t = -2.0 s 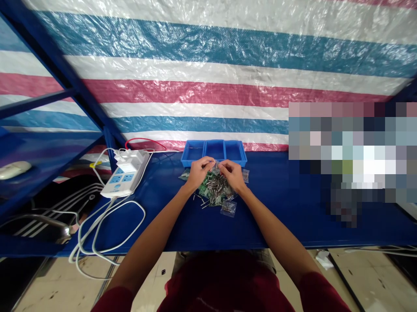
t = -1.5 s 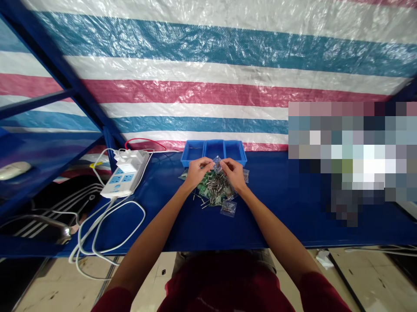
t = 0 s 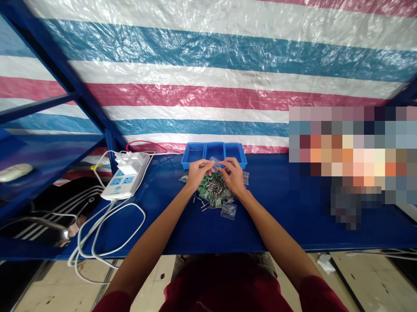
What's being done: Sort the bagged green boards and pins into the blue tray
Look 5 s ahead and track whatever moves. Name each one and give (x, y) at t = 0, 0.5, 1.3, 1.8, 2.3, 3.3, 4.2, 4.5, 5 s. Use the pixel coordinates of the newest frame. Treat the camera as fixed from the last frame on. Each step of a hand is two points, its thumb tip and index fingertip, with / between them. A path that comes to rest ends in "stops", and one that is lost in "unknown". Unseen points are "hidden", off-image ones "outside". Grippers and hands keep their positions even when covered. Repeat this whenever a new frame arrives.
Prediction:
small clear plastic bag: (216, 164) (224, 157) (234, 155) stops
left hand: (215, 161)/(213, 167) (212, 160)/(212, 157) (211, 164)/(217, 162) (210, 163)/(217, 161) (210, 164)/(217, 162) (219, 164)/(220, 161) (217, 165)/(216, 163) (215, 165)/(214, 165) (215, 166)/(214, 165)
right hand: (220, 167)/(216, 165) (226, 161)/(226, 160) (235, 163)/(230, 161) (220, 172)/(218, 170) (221, 173)/(218, 174) (223, 163)/(223, 164) (221, 165)/(217, 166) (221, 165)/(218, 166) (223, 168)/(215, 163)

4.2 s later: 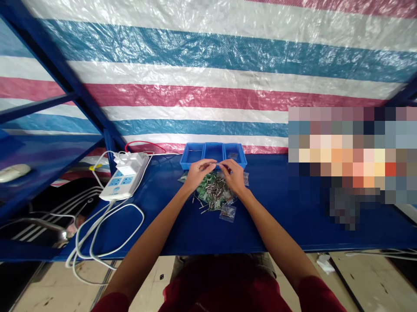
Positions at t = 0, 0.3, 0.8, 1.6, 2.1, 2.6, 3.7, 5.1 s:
small clear plastic bag: (218, 165) (217, 167) (216, 165) (214, 165) (215, 164) (215, 167) (232, 158) (233, 157)
left hand: (216, 165)/(216, 164) (214, 166)/(214, 166) (214, 166)/(213, 166) (213, 162)/(211, 160) (214, 165)/(212, 165) (215, 166)/(212, 167) (209, 159)/(209, 164) (214, 203)/(215, 178)
right hand: (220, 166)/(217, 166) (220, 166)/(217, 166) (222, 169)/(214, 164) (217, 169)/(214, 167) (222, 166)/(217, 163) (219, 167)/(216, 168) (227, 159)/(225, 158) (219, 199)/(220, 178)

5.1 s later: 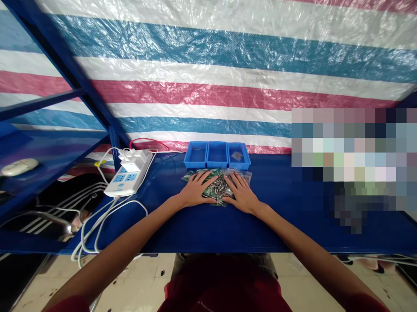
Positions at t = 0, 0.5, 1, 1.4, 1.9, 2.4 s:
small clear zip bag: hidden hidden hidden (232, 182) (221, 162) (219, 155)
left hand: (216, 202)/(218, 176) (216, 199)/(217, 175) (216, 200)/(217, 174) (216, 186)/(217, 170) (218, 163)/(217, 164) (217, 156)/(216, 153)

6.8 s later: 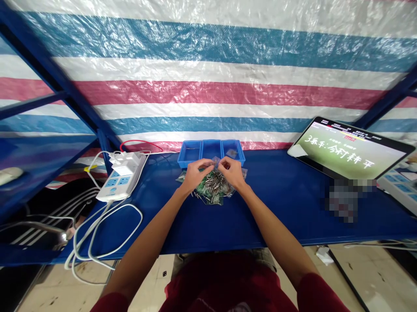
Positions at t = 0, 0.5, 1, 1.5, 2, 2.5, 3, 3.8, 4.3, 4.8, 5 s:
small clear zip bag: (216, 164) (213, 162) (230, 155) stops
left hand: (215, 167)/(214, 164) (211, 162)/(211, 163) (201, 154)/(204, 161) (210, 167)/(210, 168) (208, 172)/(208, 172) (211, 167)/(212, 164) (211, 166)/(211, 166) (210, 161)/(210, 162) (208, 164)/(209, 166) stops
right hand: (219, 165)/(219, 168) (217, 164)/(214, 165) (227, 154)/(227, 156) (220, 168)/(219, 167) (216, 173)/(216, 173) (216, 160)/(218, 162) (217, 160)/(218, 163) (216, 161)/(215, 165) stops

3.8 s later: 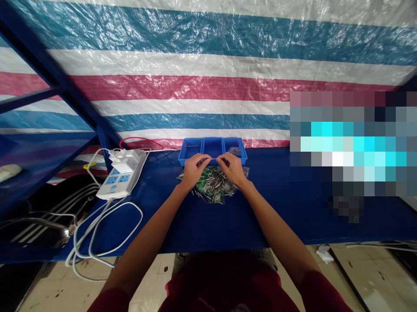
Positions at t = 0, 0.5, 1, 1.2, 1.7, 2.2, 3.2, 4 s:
thin metal pin: (214, 159) (212, 164) (213, 162) (212, 161) (213, 160) (211, 160) (211, 161) (196, 148)
left hand: (211, 159)/(212, 160) (209, 162)/(210, 164) (210, 163)/(211, 163) (209, 162)/(209, 163) (209, 162)/(211, 160) (206, 161)/(209, 158) (208, 161)/(209, 158) (193, 151)/(195, 150)

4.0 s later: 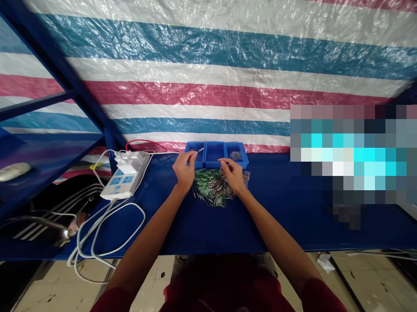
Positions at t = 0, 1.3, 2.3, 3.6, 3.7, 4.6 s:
left hand: (197, 154)/(198, 153) (206, 164)/(209, 164) (212, 166)/(213, 168) (211, 163)/(210, 163) (210, 162)/(209, 162) (216, 170)/(213, 166)
right hand: (222, 162)/(217, 162) (211, 177)/(211, 177) (221, 164)/(220, 166) (217, 163)/(215, 170) (221, 161)/(217, 168) (217, 165)/(217, 173)

